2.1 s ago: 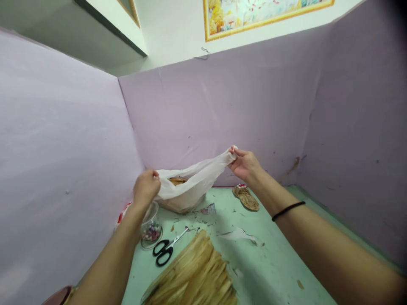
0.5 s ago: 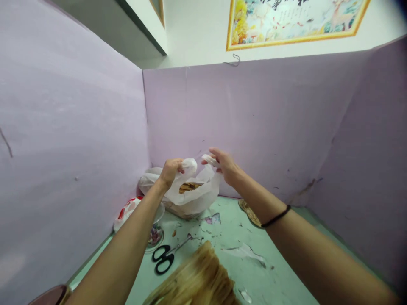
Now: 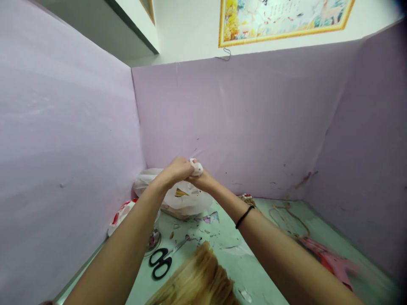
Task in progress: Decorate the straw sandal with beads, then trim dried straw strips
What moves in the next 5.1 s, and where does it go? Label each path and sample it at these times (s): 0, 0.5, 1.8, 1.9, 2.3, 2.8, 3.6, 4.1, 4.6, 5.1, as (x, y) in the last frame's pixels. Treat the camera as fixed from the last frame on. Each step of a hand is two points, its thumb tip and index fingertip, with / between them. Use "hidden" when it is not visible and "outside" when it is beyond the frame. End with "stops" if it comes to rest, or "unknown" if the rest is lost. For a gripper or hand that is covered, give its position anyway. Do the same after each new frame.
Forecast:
white plastic bag of straw: (186, 197) (183, 193) (178, 194) (177, 195) (172, 190) stops
large bundle of dried straw strips: (196, 279) (196, 279) (196, 279) (196, 279) (196, 279) outside outside outside outside outside
right hand: (180, 176)/(184, 165) (184, 175)/(183, 176) (204, 198)/(204, 193) (203, 200)/(203, 195) (247, 243)/(247, 220) outside outside outside outside outside

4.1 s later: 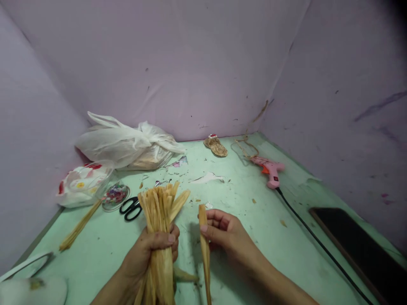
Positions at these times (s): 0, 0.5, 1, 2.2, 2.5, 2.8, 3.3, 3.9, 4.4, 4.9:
large bundle of dried straw strips: (160, 241) (176, 243) (173, 247) (175, 281) (172, 269) (167, 263) (164, 252) (183, 236) (164, 236) (187, 244)
small bunch of straw strips: (205, 247) (196, 250) (192, 258) (197, 295) (197, 286) (188, 278) (212, 236) (222, 234) (217, 233) (225, 238)
left hand: (178, 239)/(175, 235) (200, 247)/(197, 239) (193, 251)/(194, 236) (187, 290)/(202, 260) (186, 272)/(194, 247) (181, 263)/(184, 235) (180, 246)/(179, 236) (204, 232)/(202, 216) (183, 227)/(183, 221) (208, 234)/(206, 220)
right hand: (197, 227)/(199, 222) (190, 235)/(200, 237) (192, 235)/(199, 241) (192, 251)/(200, 252) (195, 247)/(203, 246) (195, 241)/(199, 241) (209, 218)/(208, 223) (198, 239)/(205, 231) (213, 212)/(218, 221) (206, 231)/(210, 233)

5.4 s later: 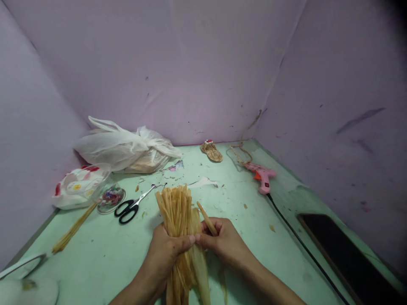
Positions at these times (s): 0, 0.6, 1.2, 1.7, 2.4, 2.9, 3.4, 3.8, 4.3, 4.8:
large bundle of dried straw strips: (178, 241) (179, 248) (161, 244) (168, 244) (179, 244) (177, 239) (158, 233) (178, 246) stops
small bunch of straw strips: (214, 236) (210, 240) (226, 229) (223, 236) (225, 236) (225, 234) (228, 234) (213, 242) (212, 243) (204, 243)
left hand: (198, 240)/(195, 223) (193, 243)/(194, 228) (177, 230)/(177, 229) (186, 234)/(187, 228) (192, 253)/(199, 235) (195, 241)/(195, 227) (173, 231)/(177, 217) (204, 252)/(204, 237) (200, 254)/(201, 224) (199, 250)/(192, 232)
right hand: (194, 238)/(201, 240) (193, 243)/(196, 241) (227, 216)/(225, 210) (205, 218)/(208, 222) (207, 212)/(214, 220) (207, 208)/(214, 220) (216, 200)/(213, 217) (202, 218)/(202, 229) (194, 225)/(195, 223) (178, 265)/(184, 234)

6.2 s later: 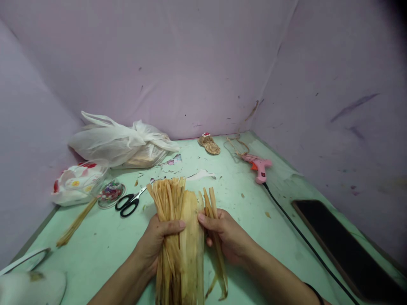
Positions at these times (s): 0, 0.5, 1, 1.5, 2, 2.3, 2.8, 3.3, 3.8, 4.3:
large bundle of dried straw strips: (171, 237) (174, 240) (179, 242) (165, 233) (171, 237) (171, 230) (171, 233) (171, 236) (172, 240) (168, 240)
small bunch of straw strips: (216, 233) (215, 234) (209, 235) (257, 221) (214, 231) (215, 226) (213, 229) (212, 231) (215, 230) (211, 229)
left hand: (188, 226)/(194, 211) (194, 233)/(195, 214) (197, 238)/(196, 221) (181, 217)/(175, 208) (192, 229)/(190, 218) (195, 231)/(188, 217) (198, 230)/(193, 223) (192, 228)/(190, 224) (189, 227)/(188, 214) (186, 224)/(181, 221)
right hand: (197, 218)/(201, 225) (200, 233)/(202, 234) (198, 237)/(203, 238) (248, 192)/(248, 192) (187, 231)/(194, 231) (193, 221)/(201, 223) (192, 219)/(197, 231) (188, 224)/(194, 227) (192, 222)/(199, 221) (196, 217)/(204, 224)

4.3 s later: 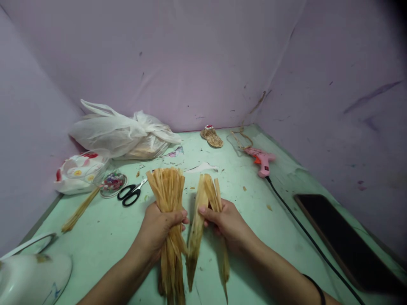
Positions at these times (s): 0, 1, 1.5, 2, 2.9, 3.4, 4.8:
large bundle of dried straw strips: (170, 229) (179, 233) (184, 236) (128, 226) (179, 222) (177, 223) (182, 228)
small bunch of straw strips: (212, 219) (216, 222) (234, 195) (233, 201) (211, 219) (218, 217) (219, 221)
right hand: (197, 208)/(206, 214) (205, 211)/(207, 206) (223, 186)/(228, 187) (220, 189)/(227, 190) (191, 216)/(195, 209) (199, 207)/(206, 214) (211, 212)/(212, 211)

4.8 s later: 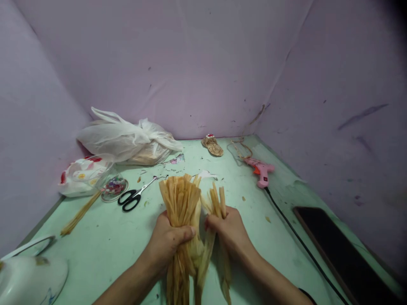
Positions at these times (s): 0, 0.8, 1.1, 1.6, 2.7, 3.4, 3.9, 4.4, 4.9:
large bundle of dried straw strips: (181, 236) (180, 235) (183, 236) (184, 237) (177, 230) (185, 233) (171, 222) (184, 228) (185, 231)
small bunch of straw strips: (218, 230) (221, 231) (217, 233) (214, 235) (207, 231) (222, 223) (229, 214) (222, 222) (221, 224)
left hand: (197, 229)/(194, 214) (196, 229)/(197, 210) (202, 230)/(199, 213) (202, 235)/(199, 219) (196, 225)/(197, 214) (198, 233)/(205, 226) (185, 219)/(190, 214) (196, 232)/(203, 225) (201, 234)/(203, 218)
right hand: (210, 221)/(211, 221) (198, 223)/(206, 227) (199, 232)/(203, 234) (202, 233)/(205, 233) (195, 225)/(194, 220) (204, 207)/(210, 222) (223, 191)/(217, 203) (204, 209)/(208, 218) (199, 211)/(204, 219)

